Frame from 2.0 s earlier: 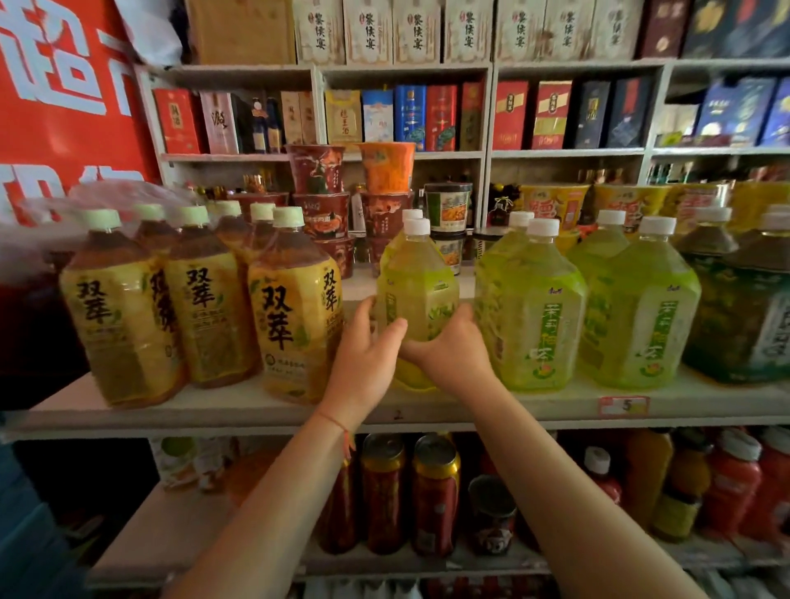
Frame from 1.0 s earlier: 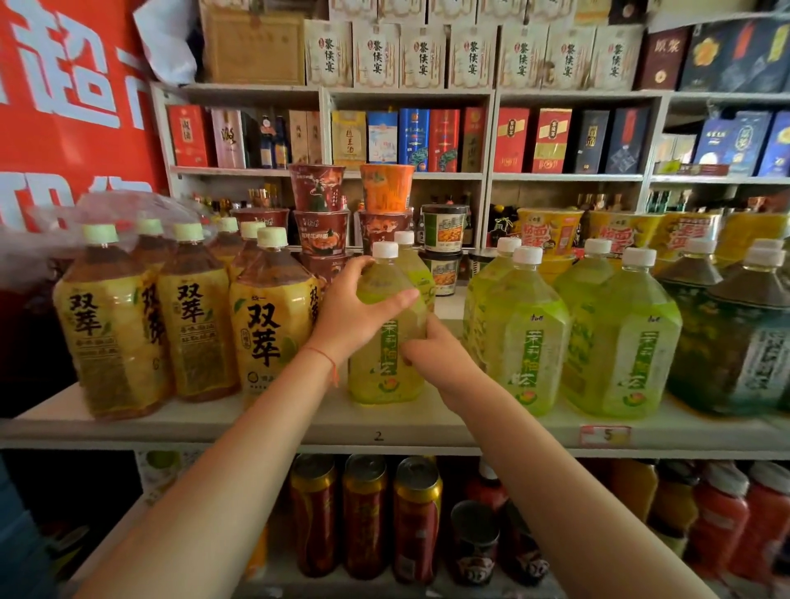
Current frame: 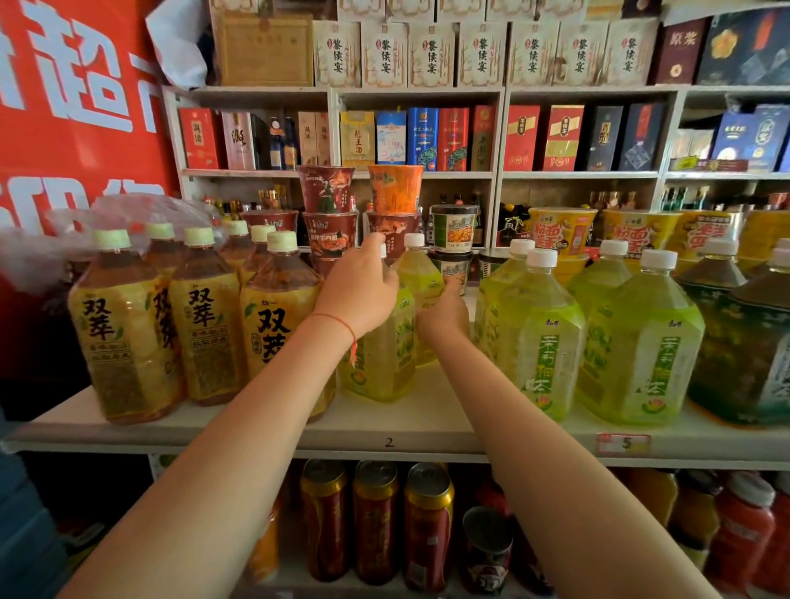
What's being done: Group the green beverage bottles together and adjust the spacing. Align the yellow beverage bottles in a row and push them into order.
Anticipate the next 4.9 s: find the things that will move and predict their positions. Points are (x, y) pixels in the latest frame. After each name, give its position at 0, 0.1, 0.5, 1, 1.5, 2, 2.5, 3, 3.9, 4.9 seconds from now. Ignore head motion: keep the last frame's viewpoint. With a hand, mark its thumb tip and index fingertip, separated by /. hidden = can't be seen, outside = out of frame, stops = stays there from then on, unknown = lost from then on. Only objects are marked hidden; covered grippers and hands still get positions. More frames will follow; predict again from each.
green tea bottle with white cap: (378, 329) (378, 328) (384, 328) (373, 327) (380, 331) (400, 323) (417, 315) stops
green tea bottle with white cap: (417, 299) (418, 299) (440, 313) (437, 328) (443, 337) (453, 339) (416, 344) (418, 339) stops
left hand: (390, 263)/(384, 232) (396, 271)/(380, 233) (393, 275)/(382, 228) (392, 285)/(381, 225) (398, 288)/(382, 230) (417, 283)/(383, 283) (373, 293)/(400, 300) (417, 309)/(407, 290) (529, 344)/(499, 288) (269, 346)/(254, 323)
right hand: (418, 310)/(438, 285) (414, 312)/(440, 285) (424, 320)/(482, 286) (404, 336)/(471, 285) (410, 330)/(470, 284) (424, 307)/(475, 256) (407, 313)/(430, 269) (391, 377)/(445, 315) (523, 362)/(587, 291) (269, 360)/(336, 304)

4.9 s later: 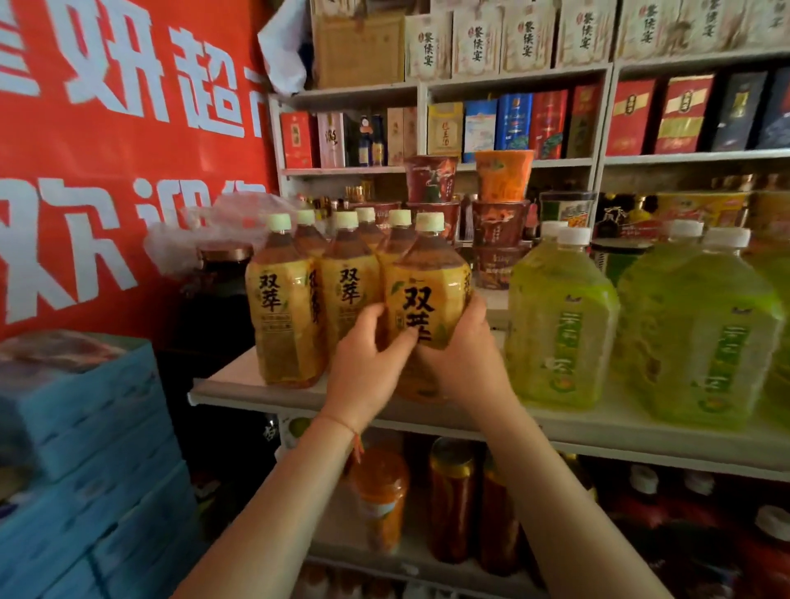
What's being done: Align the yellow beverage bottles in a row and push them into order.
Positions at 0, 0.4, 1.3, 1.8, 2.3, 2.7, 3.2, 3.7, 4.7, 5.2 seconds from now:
yellow lemon tea bottle: (427, 306) (439, 307) (441, 313) (442, 312) (468, 269) (500, 337) (479, 356) (476, 299) (443, 308) (444, 305)
yellow lemon tea bottle: (397, 284) (397, 284) (407, 291) (418, 290) (415, 292) (438, 301) (445, 300) (443, 294) hidden hidden
left hand: (413, 324)/(393, 303) (412, 323)/(406, 303) (422, 210)/(442, 217) (432, 227)/(420, 229) (433, 227)/(425, 231) (454, 213)/(445, 225) (466, 321)/(443, 287) (439, 293)/(440, 285) (451, 326)/(433, 293) (366, 307)/(365, 273)
right hand: (408, 339)/(470, 287) (415, 336)/(478, 292) (408, 344)/(474, 309) (411, 349)/(473, 309) (442, 265)/(478, 262) (483, 312)/(504, 314) (460, 357)/(491, 337) (454, 309)/(486, 285) (447, 358)/(469, 340) (434, 330)/(447, 299)

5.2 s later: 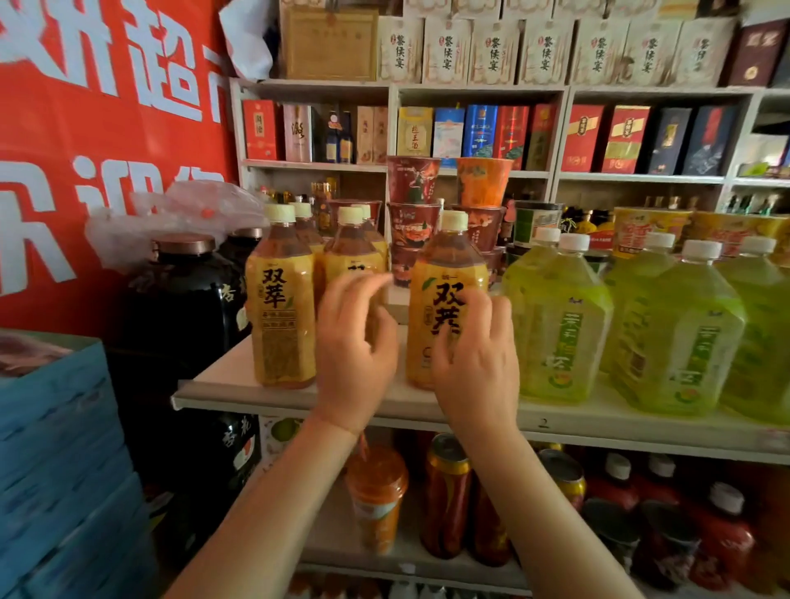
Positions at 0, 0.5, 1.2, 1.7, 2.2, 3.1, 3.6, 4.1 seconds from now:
yellow lemon tea bottle: (353, 290) (350, 291) (317, 301) (293, 300) (266, 298) (245, 296) (237, 295) (244, 294)
yellow lemon tea bottle: (283, 299) (261, 297) (236, 293) (224, 292) (210, 286) (197, 273) stops
left hand: (379, 305)/(380, 270) (296, 315)/(214, 263) (266, 311)/(211, 278) (250, 309)/(219, 279) (228, 290)/(214, 265) (251, 331)/(206, 240) (253, 328)/(210, 247) (258, 337)/(229, 266)
right hand: (445, 328)/(459, 298) (316, 322)/(395, 278) (278, 335)/(345, 305) (270, 359)/(324, 300) (224, 354)/(299, 318) (301, 266)/(332, 236) (278, 289)/(328, 266) (280, 299)/(343, 277)

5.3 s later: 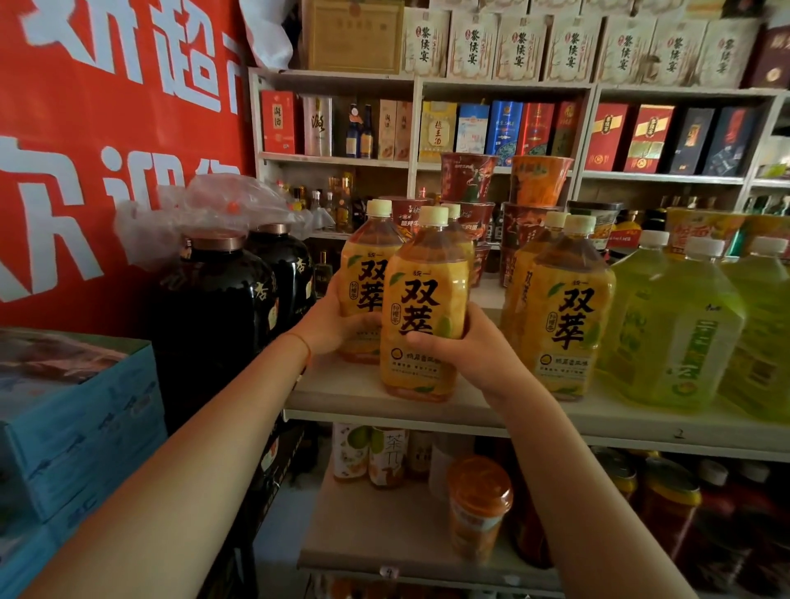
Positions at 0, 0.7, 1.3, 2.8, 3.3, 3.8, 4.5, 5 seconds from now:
yellow lemon tea bottle: (426, 306) (362, 300) (364, 298) (467, 305) (462, 300) stops
left hand: (394, 317)/(360, 269) (386, 302)/(345, 267) (386, 295)/(355, 257) (469, 312)/(433, 268) (484, 327)/(444, 291) (364, 274)/(351, 259) (383, 308)/(374, 264) (379, 306)/(377, 275)
right hand: (402, 340)/(431, 307) (417, 338)/(422, 301) (410, 287)/(486, 272) (459, 358)/(484, 328) (471, 351)/(488, 315) (457, 308)/(452, 280) (344, 234)/(403, 253) (331, 251)/(363, 270)

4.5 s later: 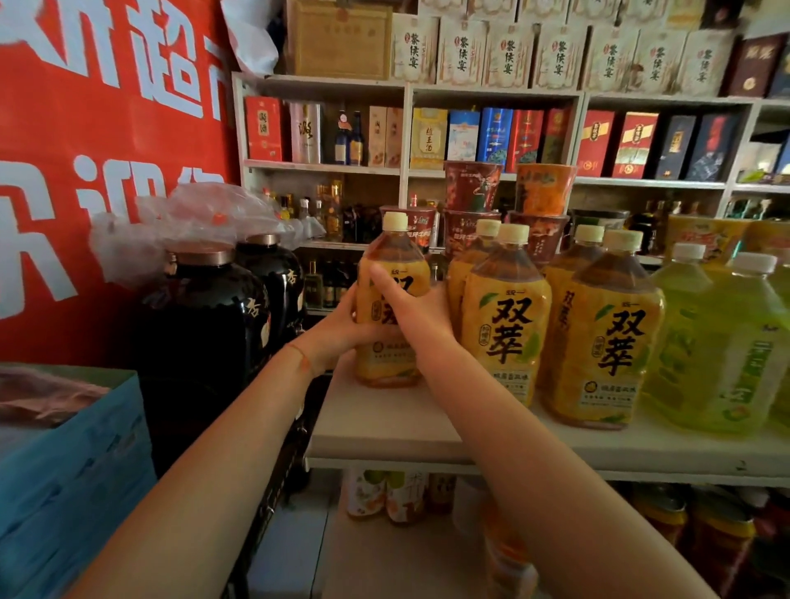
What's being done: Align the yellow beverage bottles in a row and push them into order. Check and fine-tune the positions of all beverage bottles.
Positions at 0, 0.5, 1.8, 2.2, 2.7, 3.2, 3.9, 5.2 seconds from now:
yellow lemon tea bottle: (393, 301) (382, 304) (392, 325) (391, 325) (394, 329) stops
yellow lemon tea bottle: (506, 321) (506, 321) (506, 321) (506, 321) (506, 321) (506, 321) (499, 320) (521, 335)
left hand: (406, 333)/(389, 283) (400, 331)/(394, 295) (343, 285)/(396, 308) (345, 289)/(401, 312) (348, 301)/(397, 322) (344, 326)/(373, 336) (453, 294)/(464, 294) (530, 295)/(480, 292)
right hand: (368, 255)/(421, 270) (354, 275)/(379, 290) (446, 301)/(425, 313) (444, 302)/(412, 323) (449, 314)/(414, 334) (450, 334)/(417, 340) (552, 300)/(510, 318) (568, 312)/(540, 320)

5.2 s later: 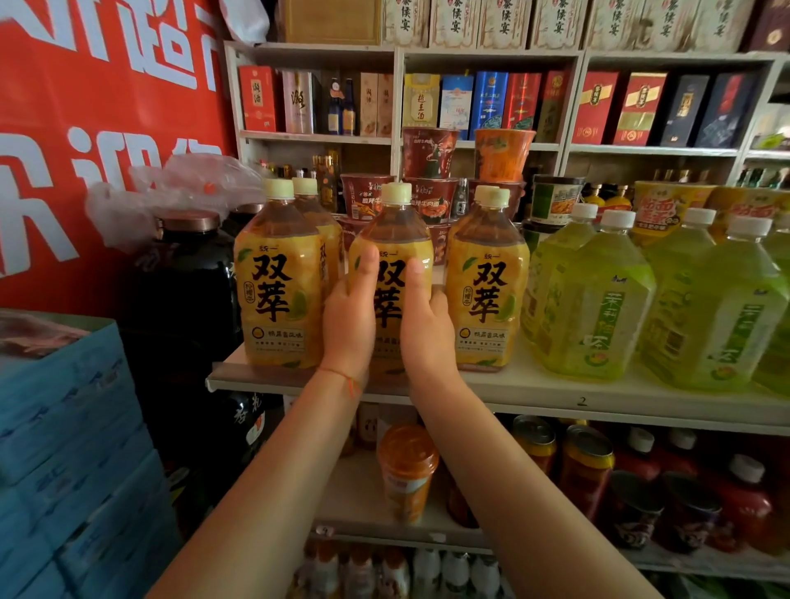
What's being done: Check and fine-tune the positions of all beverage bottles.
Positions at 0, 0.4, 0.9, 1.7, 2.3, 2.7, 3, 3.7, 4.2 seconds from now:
yellow lemon tea bottle: (485, 282) (485, 282) (491, 284) (496, 284) (507, 294) (502, 293) (486, 294) (473, 291) (455, 290)
yellow lemon tea bottle: (391, 282) (390, 285) (390, 285) (390, 285) (390, 285) (390, 285) (390, 285) (390, 285) (373, 283)
left hand: (373, 240)/(370, 245) (466, 301)/(464, 253) (497, 240)/(469, 244) (490, 243)/(481, 236) (510, 251)/(488, 242) (473, 301)/(452, 254) (321, 283)/(255, 261) (249, 259)/(287, 277) (261, 260)/(297, 278)
right hand: (420, 258)/(423, 271) (527, 272)/(540, 245) (483, 281)/(501, 265) (506, 251)/(513, 260) (539, 257)/(525, 274) (557, 261)/(502, 283) (532, 265)/(483, 283) (515, 271)/(479, 280) (495, 263)/(453, 275)

